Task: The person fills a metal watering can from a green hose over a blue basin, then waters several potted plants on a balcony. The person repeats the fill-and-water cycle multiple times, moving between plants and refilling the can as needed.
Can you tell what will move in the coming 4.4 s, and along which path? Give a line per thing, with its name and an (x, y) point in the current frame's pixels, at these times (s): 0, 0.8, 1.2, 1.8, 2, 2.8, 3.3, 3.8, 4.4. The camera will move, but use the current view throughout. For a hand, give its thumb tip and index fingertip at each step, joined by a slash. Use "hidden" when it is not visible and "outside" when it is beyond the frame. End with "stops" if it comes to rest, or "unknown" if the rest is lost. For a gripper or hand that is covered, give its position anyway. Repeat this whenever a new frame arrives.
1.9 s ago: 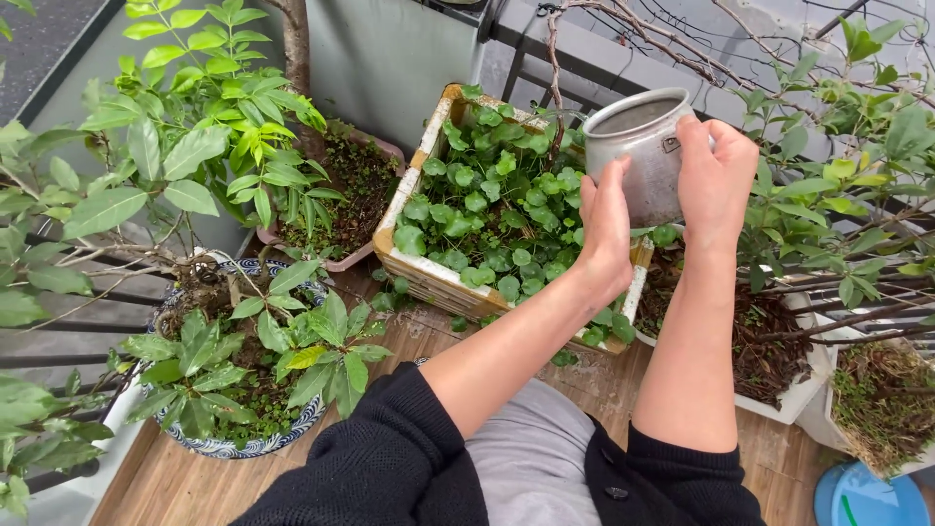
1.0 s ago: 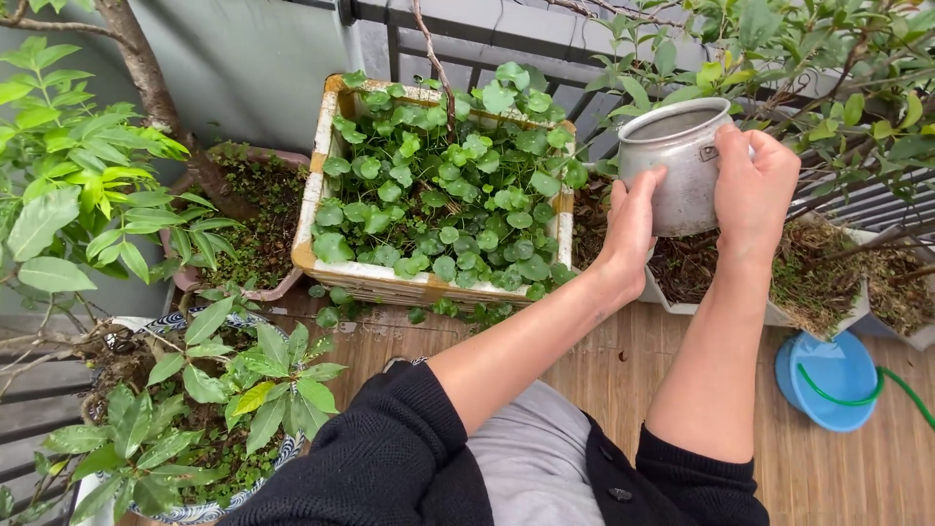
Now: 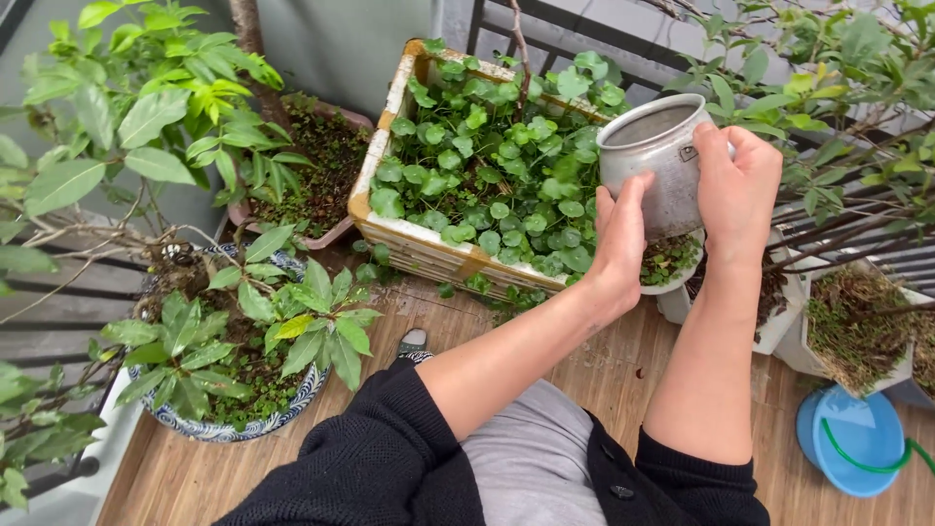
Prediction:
metal watering can: (656, 165) (527, 184) (586, 211) (678, 279) (667, 278) (503, 204) (451, 118) (428, 117) (692, 302)
left hand: (647, 177)/(600, 186) (518, 194)/(489, 216) (582, 222)/(543, 240) (686, 288)/(630, 296) (677, 285)/(626, 297) (502, 212)/(516, 229) (416, 186)/(450, 177) (341, 145)/(383, 135) (694, 307)/(619, 261)
right hand: (703, 130)/(733, 173) (557, 145)/(560, 180) (616, 180)/(623, 217) (714, 259)/(709, 287) (697, 255)/(693, 281) (508, 180)/(531, 204) (407, 137)/(423, 167) (445, 156)/(452, 187) (668, 351)/(645, 358)

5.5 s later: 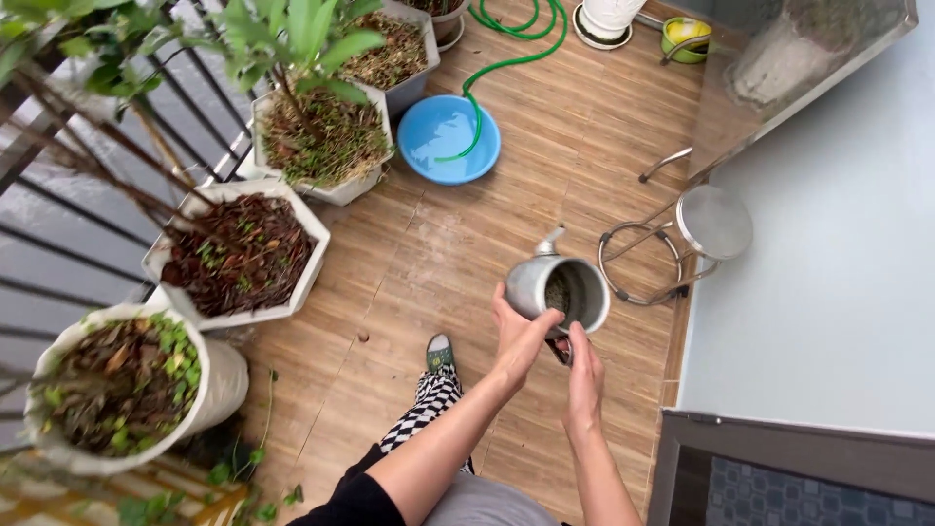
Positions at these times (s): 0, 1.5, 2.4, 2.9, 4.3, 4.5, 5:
metal watering can: (557, 294) (482, 80) (447, 115) (450, 125) (460, 31) (451, 18) (420, 47)
left hand: (559, 316)/(501, 285) (487, 49)/(478, 71) (459, 113)/(460, 121) (451, 117)/(452, 124) (467, 26)/(442, 51) (464, 12)/(437, 46) (442, 36)/(412, 91)
right hand: (574, 326)/(560, 337) (480, 83)/(496, 88) (453, 135)/(465, 107) (452, 144)/(467, 128) (477, 26)/(478, 45) (476, 9)/(482, 21) (441, 24)/(453, 31)

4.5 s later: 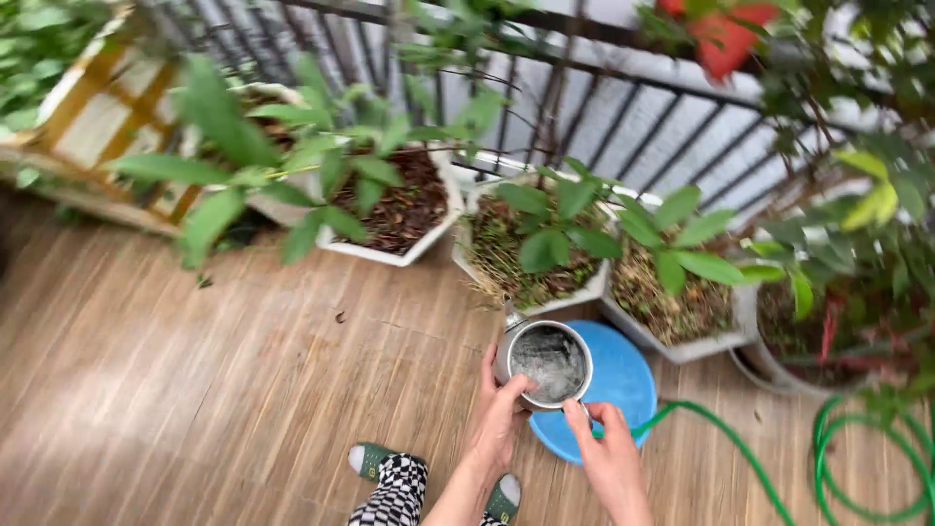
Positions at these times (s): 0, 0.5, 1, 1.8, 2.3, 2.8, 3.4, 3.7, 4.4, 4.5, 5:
metal watering can: (545, 362) (283, 307) outside outside outside outside outside outside outside outside outside
left hand: (530, 383)/(498, 344) (235, 339)/(237, 307) outside outside outside outside outside outside outside outside outside
right hand: (570, 406)/(575, 420) (356, 339)/(356, 362) outside outside outside outside outside outside outside outside outside

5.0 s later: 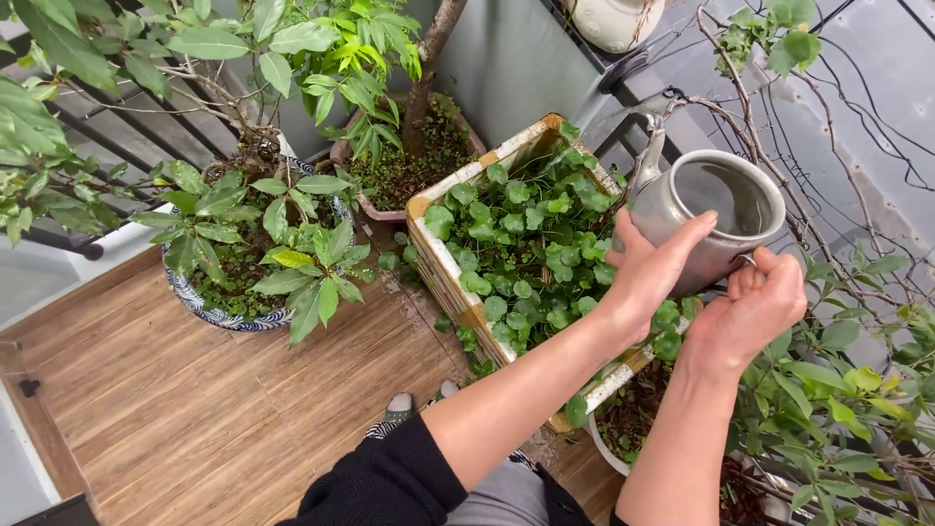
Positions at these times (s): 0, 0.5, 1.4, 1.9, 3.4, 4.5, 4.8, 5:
metal watering can: (707, 219) (661, 271) (635, 317) (694, 289) (658, 341) (714, 330) (744, 309) (753, 305)
left hand: (710, 216)/(616, 213) (663, 295)/(569, 274) (629, 351)/(545, 318) (697, 303)/(598, 281) (651, 375)/(566, 339) (717, 347)/(618, 316) (748, 312)/(651, 290) (755, 305)/(658, 285)
right hand: (765, 266)/(763, 290) (729, 315)/(741, 358) (708, 352)/(723, 399) (761, 333)/(758, 354) (734, 383)/(745, 432) (785, 383)/(782, 410) (812, 365)/(803, 371) (820, 359)/(809, 365)

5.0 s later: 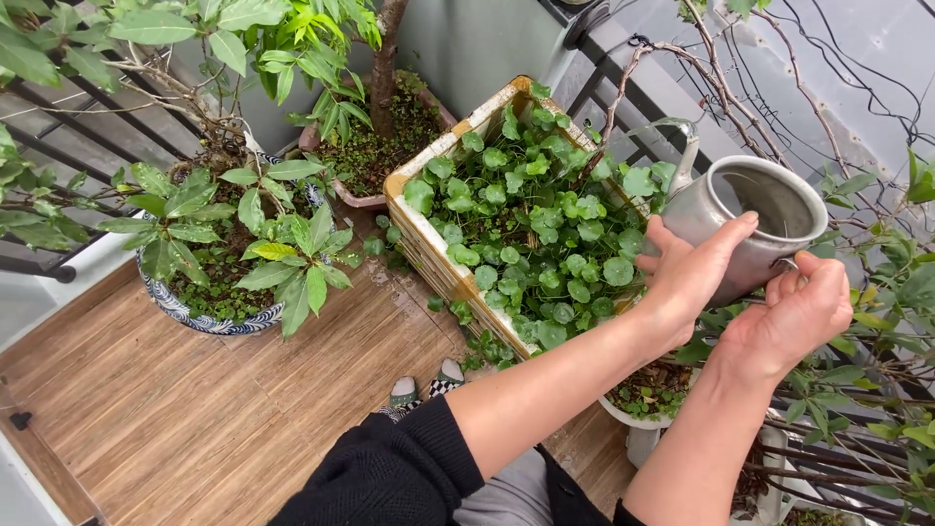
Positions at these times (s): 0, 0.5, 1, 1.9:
metal watering can: (744, 226) (729, 254) (683, 317) (717, 292)
left hand: (749, 216)/(649, 221) (739, 260)/(636, 250) (691, 354)/(588, 306) (731, 296)/(636, 283)
right hand: (811, 271)/(801, 279) (797, 303)/(790, 321) (753, 359)/(763, 409) (773, 339)/(771, 368)

